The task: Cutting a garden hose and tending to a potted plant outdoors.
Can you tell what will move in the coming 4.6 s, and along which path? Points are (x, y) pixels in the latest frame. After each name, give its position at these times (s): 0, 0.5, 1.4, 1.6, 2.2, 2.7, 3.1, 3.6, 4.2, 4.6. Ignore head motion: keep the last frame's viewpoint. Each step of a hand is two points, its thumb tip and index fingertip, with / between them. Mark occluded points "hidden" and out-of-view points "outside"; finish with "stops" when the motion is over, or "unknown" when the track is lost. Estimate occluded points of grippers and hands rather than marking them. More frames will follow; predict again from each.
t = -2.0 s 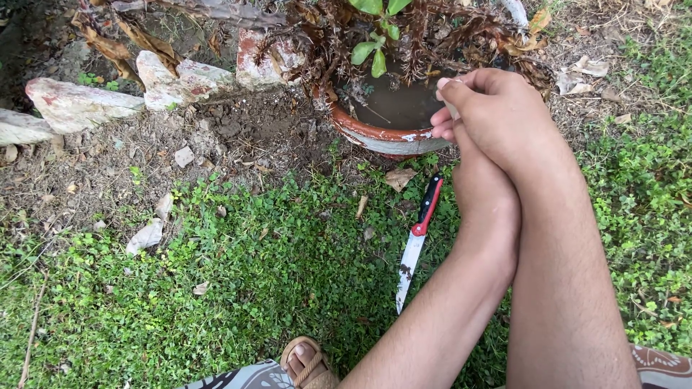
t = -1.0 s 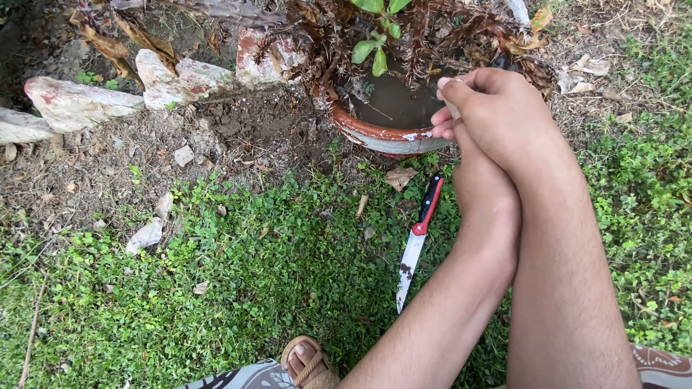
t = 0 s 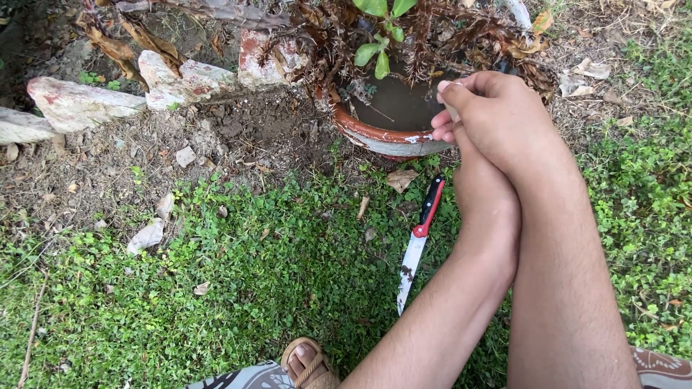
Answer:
kitchen knife with red and black handle: (417, 241) (417, 241) (417, 241) (417, 241) (417, 241) (417, 241) (417, 241) (417, 241) (417, 241) (410, 254)
pale translucent garden hose: (452, 111) (455, 109) (524, 198) (522, 199) (510, 203) (482, 241) (504, 218) (505, 219) (447, 255) (425, 270)
left hand: (460, 116)/(515, 129) (465, 114)/(514, 129) (548, 88)/(576, 132) (543, 89)/(570, 136) (536, 119)/(522, 129) (514, 180)/(510, 159) (520, 158)/(522, 162) (519, 137)/(520, 146) (471, 163)/(462, 179) (467, 190)/(459, 189)
right hand: (445, 87)/(443, 100) (448, 86)/(447, 98) (528, 31)/(503, 37) (529, 30)/(505, 38) (515, 45)/(496, 56) (509, 70)/(484, 73) (509, 78)/(472, 90) (503, 94)/(480, 106) (442, 223)/(439, 228) (422, 219)/(426, 226)

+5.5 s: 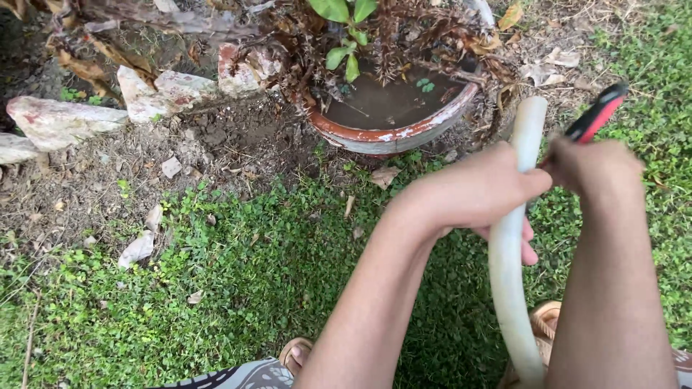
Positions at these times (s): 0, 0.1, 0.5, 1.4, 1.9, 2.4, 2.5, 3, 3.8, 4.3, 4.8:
kitchen knife with red and black handle: (571, 137) (586, 116) (643, 91) hidden hidden hidden hidden hidden hidden hidden hidden
pale translucent garden hose: (505, 251) (521, 247) (556, 249) (611, 261) outside hidden hidden hidden hidden hidden hidden
left hand: (543, 185)/(531, 187) (564, 180)/(547, 188) (607, 177)/(591, 187) (644, 145)/(608, 147) outside unknown
right hand: (548, 153)/(556, 169) (580, 112)/(580, 127) (644, 88)/(627, 101) outside unknown

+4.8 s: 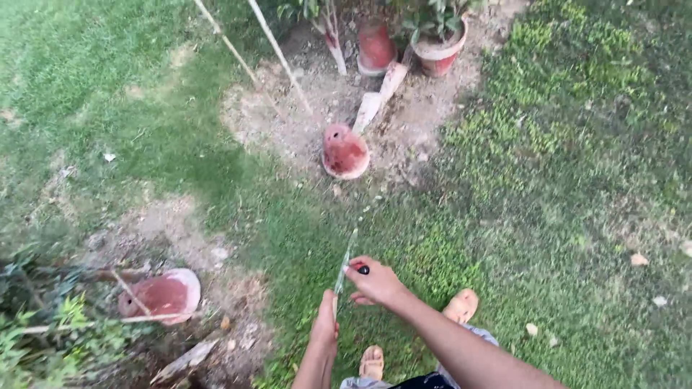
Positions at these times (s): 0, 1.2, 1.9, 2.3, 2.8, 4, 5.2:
kitchen knife with red and black handle: (358, 267) (412, 126) (420, 28) outside outside (414, 63) (432, 71)
pale translucent garden hose: (334, 313) hidden (402, 99) (445, 38) (458, 47) (389, 134) (430, 87)
left hand: (328, 291)/(339, 305) (393, 136)/(410, 144) (411, 35)/(422, 46) outside outside (396, 72)/(397, 95) (414, 80)/(411, 82)
right hand: (345, 269)/(349, 267) (405, 129)/(400, 134) (422, 27)/(416, 31) outside outside (413, 67)/(407, 64) (428, 71)/(430, 70)

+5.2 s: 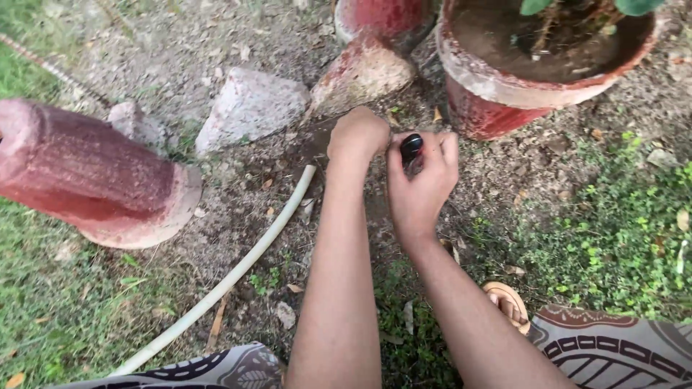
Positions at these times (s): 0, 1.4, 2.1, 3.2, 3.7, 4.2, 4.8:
kitchen knife with red and black handle: (411, 148) (492, 62) (451, 79) outside outside (526, 2) (536, 7)
left hand: (377, 130)/(372, 129) (450, 86)/(455, 120) (433, 73)/(444, 97) (485, 26)/(501, 46) (540, 6)/(576, 42) (523, 13)/(558, 45) (518, 27)/(555, 52)
right hand: (398, 141)/(406, 142) (461, 13)/(472, 89) (424, 35)/(430, 75) outside outside outside/(510, 2) outside/(502, 5)

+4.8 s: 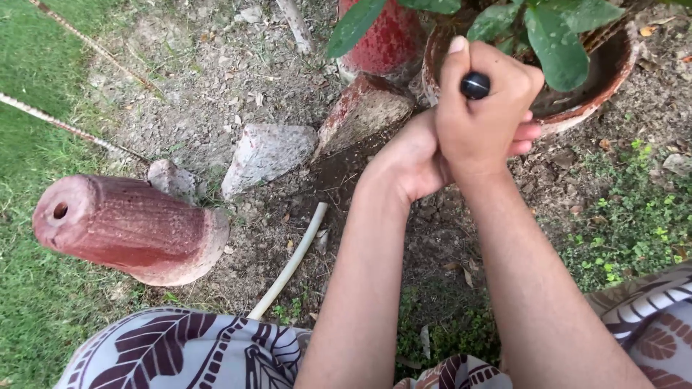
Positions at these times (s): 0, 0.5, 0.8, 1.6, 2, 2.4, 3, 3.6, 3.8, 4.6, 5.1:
kitchen knife with red and black handle: (474, 88) (431, 77) (421, 75) (424, 80) (443, 70) (444, 96) (448, 65) (475, 67) (479, 77) (501, 97) outside
left hand: (470, 93)/(507, 108) (439, 79)/(481, 98) (434, 74)/(474, 94) (437, 80)/(470, 96) (454, 78)/(488, 93) (448, 89)/(478, 102) (456, 77)/(490, 91) (478, 81)/(511, 91) (472, 85)/(507, 95) (492, 100)/(521, 111) (578, 89)/(622, 88)
right hand: (453, 42)/(447, 85) (414, 27)/(429, 76) (408, 30)/(419, 73) (406, 31)/(421, 83) (429, 23)/(438, 74) (429, 56)/(437, 93) (431, 23)/(437, 72) (460, 24)/(463, 76) (459, 33)/(464, 81) (483, 52)/(487, 98) outside/(616, 99)

